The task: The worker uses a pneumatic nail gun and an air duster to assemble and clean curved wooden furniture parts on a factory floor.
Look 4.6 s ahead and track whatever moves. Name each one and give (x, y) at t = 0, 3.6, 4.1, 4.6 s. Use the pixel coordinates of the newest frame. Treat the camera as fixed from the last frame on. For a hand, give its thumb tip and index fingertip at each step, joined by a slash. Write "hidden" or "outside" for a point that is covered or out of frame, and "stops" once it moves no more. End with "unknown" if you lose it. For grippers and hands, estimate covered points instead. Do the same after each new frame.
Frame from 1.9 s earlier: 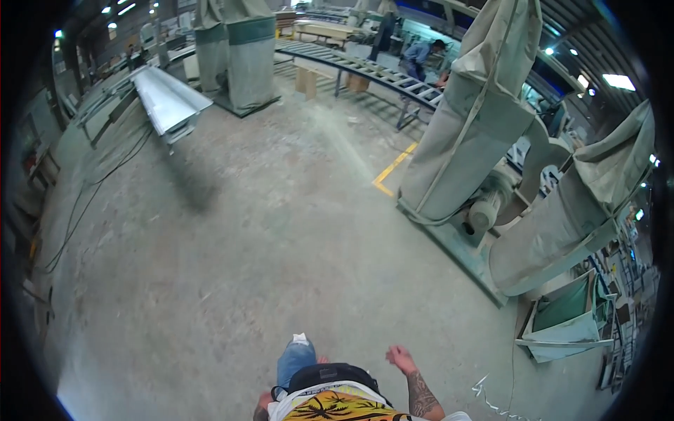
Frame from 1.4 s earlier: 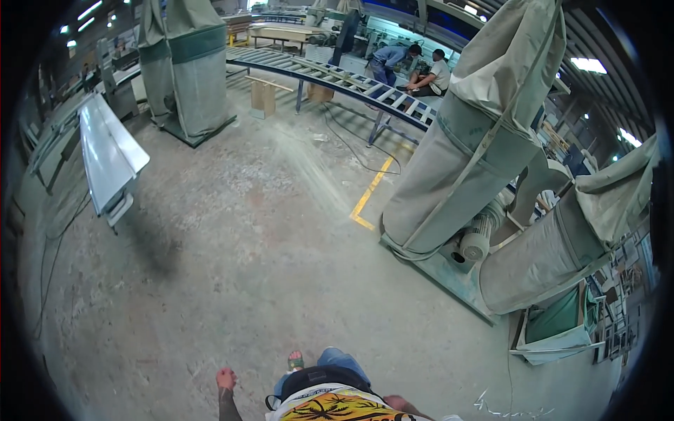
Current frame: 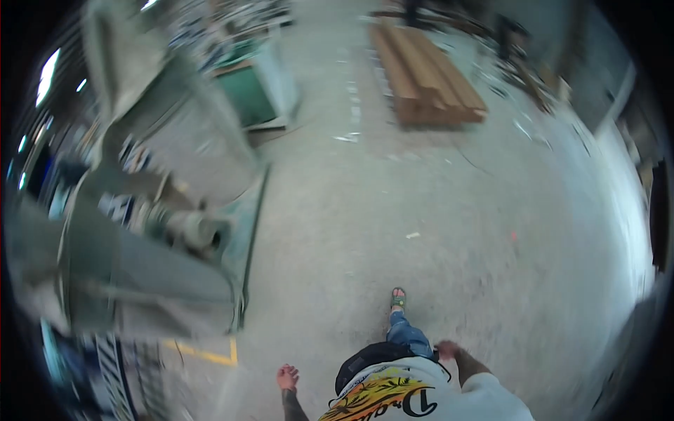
left hand: (295, 369)/(295, 367) (335, 34)/(335, 35) (337, 19)/(337, 21) (348, 14)/(348, 15)
right hand: (445, 353)/(442, 352) (368, 20)/(368, 22) (366, 29)/(367, 31) (376, 12)/(376, 13)

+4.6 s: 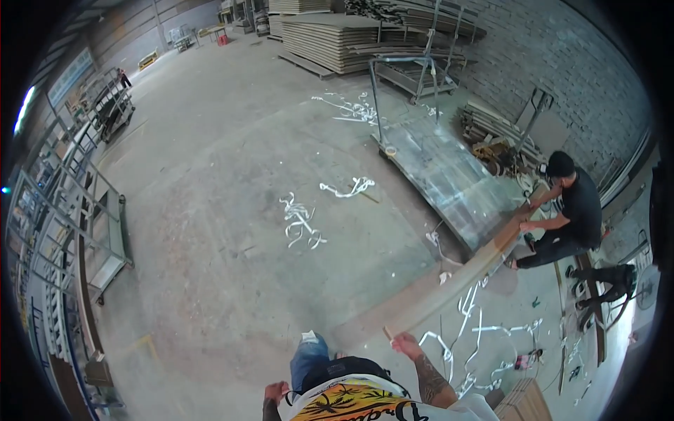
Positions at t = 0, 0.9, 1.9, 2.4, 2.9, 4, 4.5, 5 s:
left hand: (288, 386)/(288, 385) (282, 174)/(285, 177) (316, 87)/(317, 89) (346, 70)/(347, 71) (356, 62)/(356, 64) (354, 59)/(355, 61) (366, 58)/(366, 58) (367, 65)/(368, 65)
right hand: (400, 339)/(398, 343) (371, 187)/(371, 195) (362, 108)/(359, 112) (373, 88)/(369, 88) (380, 72)/(376, 74) (350, 73)/(348, 76) (340, 72)/(339, 75) (347, 84)/(348, 87)

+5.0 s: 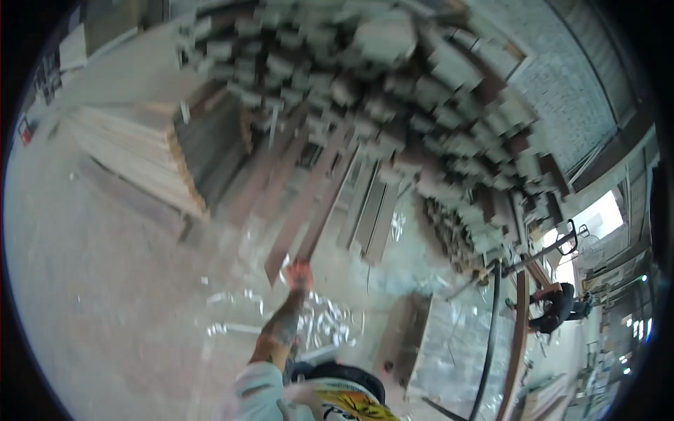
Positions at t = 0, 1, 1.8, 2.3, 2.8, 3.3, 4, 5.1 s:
left hand: (311, 267)/(309, 262) (305, 328)/(302, 306) (391, 418)/(391, 415) (433, 420)/outside outside outside outside outside
right hand: outside (351, 419)/(342, 419) outside outside outside outside outside outside

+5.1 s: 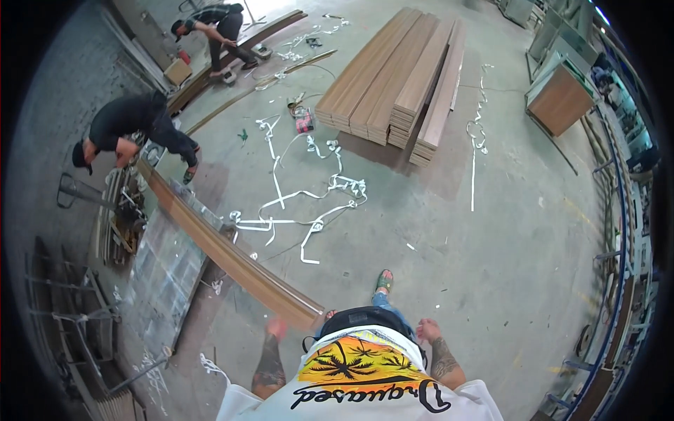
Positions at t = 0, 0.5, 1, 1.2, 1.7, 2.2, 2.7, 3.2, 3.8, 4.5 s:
stack of long wood-grain boards: (422, 71) (422, 71) (422, 71) (422, 71) (422, 71) (422, 71) (427, 66) (431, 68) (424, 73) (431, 91)
left hand: (282, 314)/(286, 317) (314, 285)/(316, 286) (331, 209)/(333, 212) (329, 173)/(332, 176) (372, 185)/(373, 189) (394, 120)/(391, 120) (418, 70)/(419, 72) (423, 64)/(424, 67) (398, 87)/(397, 88) (405, 108)/(399, 106)
right hand: (421, 321)/(418, 324) (439, 272)/(436, 276) (452, 225)/(448, 230) (452, 207)/(449, 212) (480, 188)/(476, 193) (462, 122)/(463, 127) (423, 76)/(430, 72) (424, 76)/(431, 72) (427, 74)/(434, 71) (432, 123)/(429, 135)

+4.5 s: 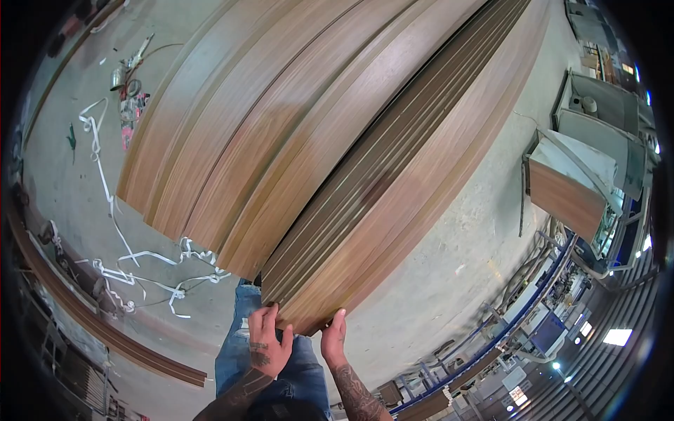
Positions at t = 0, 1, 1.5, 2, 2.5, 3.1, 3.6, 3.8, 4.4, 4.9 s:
stack of long wood-grain boards: (400, 195) (430, 182) (403, 180) (390, 206) (388, 198) (376, 217) (386, 227) (389, 226) (393, 22) (393, 22)
left hand: (290, 328)/(278, 307) (466, 91)/(466, 99) (327, 142)/(331, 146) (197, 346)/(183, 329) (319, 344)/(297, 305) (307, 325)/(300, 296) (311, 323)/(295, 295) (290, 314)/(268, 292) (257, 346)/(242, 327) (310, 310)/(299, 303)
right hand: (343, 311)/(330, 307) (339, 345)/(324, 348) (336, 320)/(318, 325) (340, 310)/(334, 301) (344, 305)/(326, 298) (341, 324)/(338, 317) (330, 364)/(325, 363) (322, 367)/(323, 364) (316, 378)/(318, 366) (366, 355)/(362, 353)

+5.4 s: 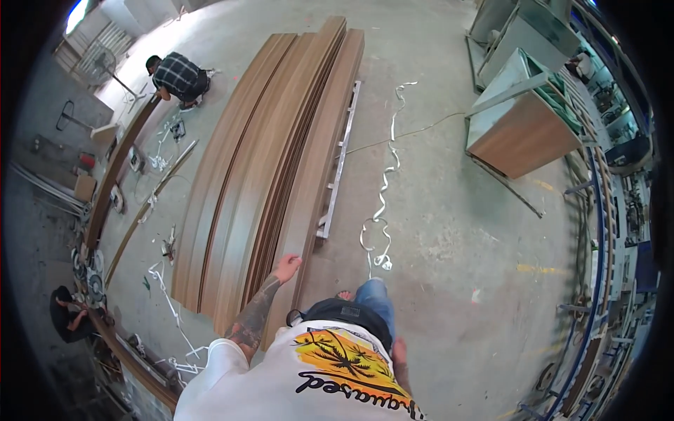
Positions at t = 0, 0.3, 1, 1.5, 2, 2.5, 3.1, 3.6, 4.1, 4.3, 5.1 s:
stack of long wood-grain boards: (270, 163) (270, 163) (270, 163) (291, 139) (309, 125) (312, 106) (315, 83) (320, 60) (320, 60) (323, 45) (326, 16)
left hand: (301, 260)/(299, 256) (304, 235)/(303, 239) (365, 106)/(361, 110) (319, 82)/(316, 83) (316, 81)/(314, 81) (320, 76)/(318, 76) (324, 100)/(323, 101) (353, 88)/(351, 91) (359, 31)/(352, 30) (354, 24)/(344, 23) (355, 16)/(359, 20)
right hand: (395, 339)/(392, 343) (432, 261)/(428, 263) (472, 136)/(470, 142) (467, 71)/(466, 77) (426, 49)/(429, 55) (428, 50)/(431, 56) (424, 55)/(426, 60) (426, 59)/(427, 66) (435, 35)/(435, 40) (427, 18)/(429, 23) (394, 4)/(395, 8)

